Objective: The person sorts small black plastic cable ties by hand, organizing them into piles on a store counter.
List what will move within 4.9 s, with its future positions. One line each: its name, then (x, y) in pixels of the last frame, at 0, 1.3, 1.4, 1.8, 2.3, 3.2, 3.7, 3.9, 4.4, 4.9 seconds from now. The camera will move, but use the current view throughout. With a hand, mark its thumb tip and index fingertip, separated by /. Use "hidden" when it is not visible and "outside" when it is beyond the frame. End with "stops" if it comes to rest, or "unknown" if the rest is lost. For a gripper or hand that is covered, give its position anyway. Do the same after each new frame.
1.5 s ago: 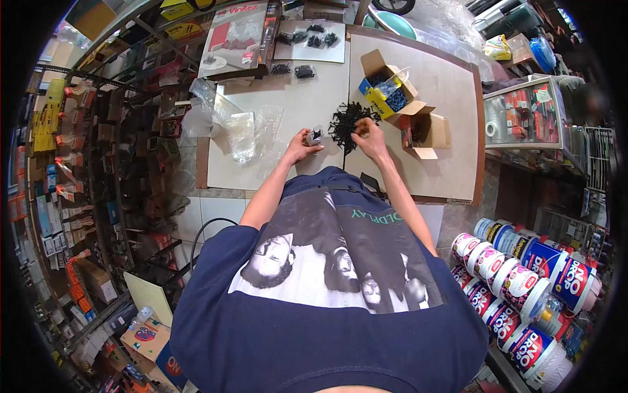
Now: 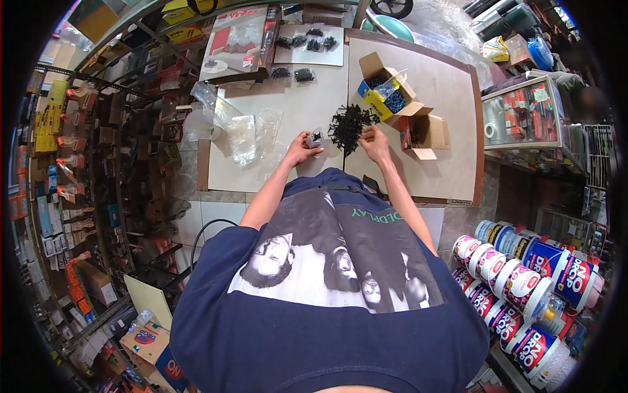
right hand: (361, 140)/(365, 132) (358, 151)/(360, 143) (362, 152)/(364, 145) (361, 152)/(364, 145) (366, 152)/(368, 149) (358, 148)/(362, 145) (367, 153)/(368, 148) (368, 146)/(369, 142) (340, 133)/(343, 130) (369, 150)/(370, 143)

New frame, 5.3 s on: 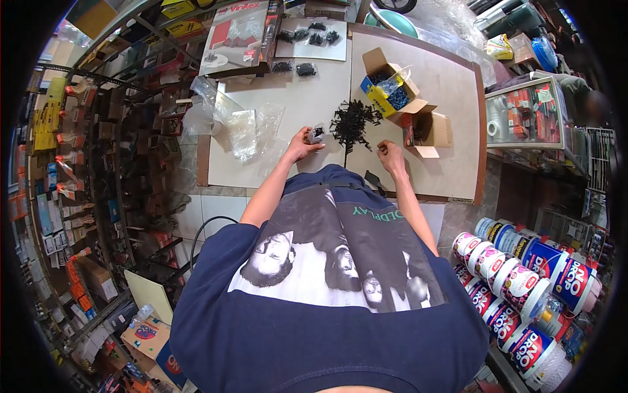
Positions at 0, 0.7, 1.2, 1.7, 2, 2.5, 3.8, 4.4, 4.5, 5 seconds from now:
small clear plastic bag of black pieces: (316, 134) (316, 134) (316, 134) (317, 134) (311, 124) (319, 110) (320, 124) (324, 106) (325, 108) (324, 112)
left hand: (324, 147)/(315, 132) (324, 147)/(316, 132) (324, 147)/(315, 131) (325, 146)/(316, 132) (315, 136)/(319, 128) (321, 126)/(336, 112) (335, 132)/(327, 119) (318, 85)/(343, 95) (320, 87)/(343, 96) (324, 93)/(340, 105)
right hand: (379, 153)/(380, 146) (342, 123)/(345, 118) (367, 145)/(370, 137) (379, 153)/(381, 145) (378, 149)/(381, 141) (376, 151)/(379, 144) (350, 121)/(352, 112) (368, 142)/(370, 134) (370, 142)/(372, 135) (372, 145)/(374, 138)

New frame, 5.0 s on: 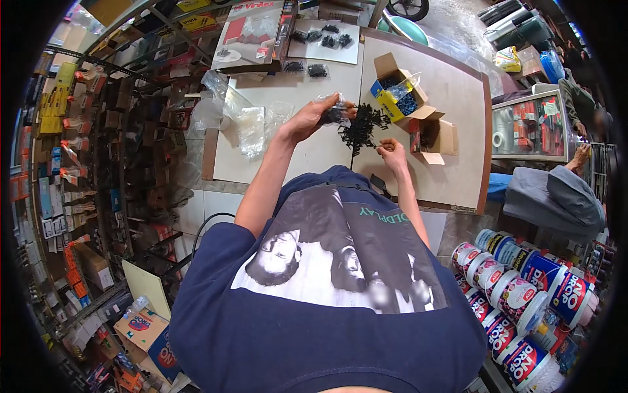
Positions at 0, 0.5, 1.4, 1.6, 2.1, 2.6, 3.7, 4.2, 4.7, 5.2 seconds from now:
small clear plastic bag of black pieces: (335, 112) (333, 115) (342, 131) (341, 135) (354, 130) (362, 118) (365, 131) (369, 122) (369, 118) (361, 123)
left hand: (336, 93)/(351, 106) (335, 97)/(344, 108) (339, 100)/(360, 126) (339, 101)/(359, 131) (360, 148)/(364, 139) (368, 129)/(363, 123) (360, 144)/(361, 136) (359, 144)/(365, 121) (359, 129)/(359, 101) (351, 117)/(352, 117)
right hand: (379, 149)/(381, 142) (379, 151)/(381, 145) (358, 134)/(358, 117) (358, 137)/(353, 122) (371, 121)/(366, 119) (383, 116)/(381, 112) (388, 138)/(382, 122) (399, 110)/(391, 100) (396, 113)/(393, 99) (373, 120)/(372, 114)

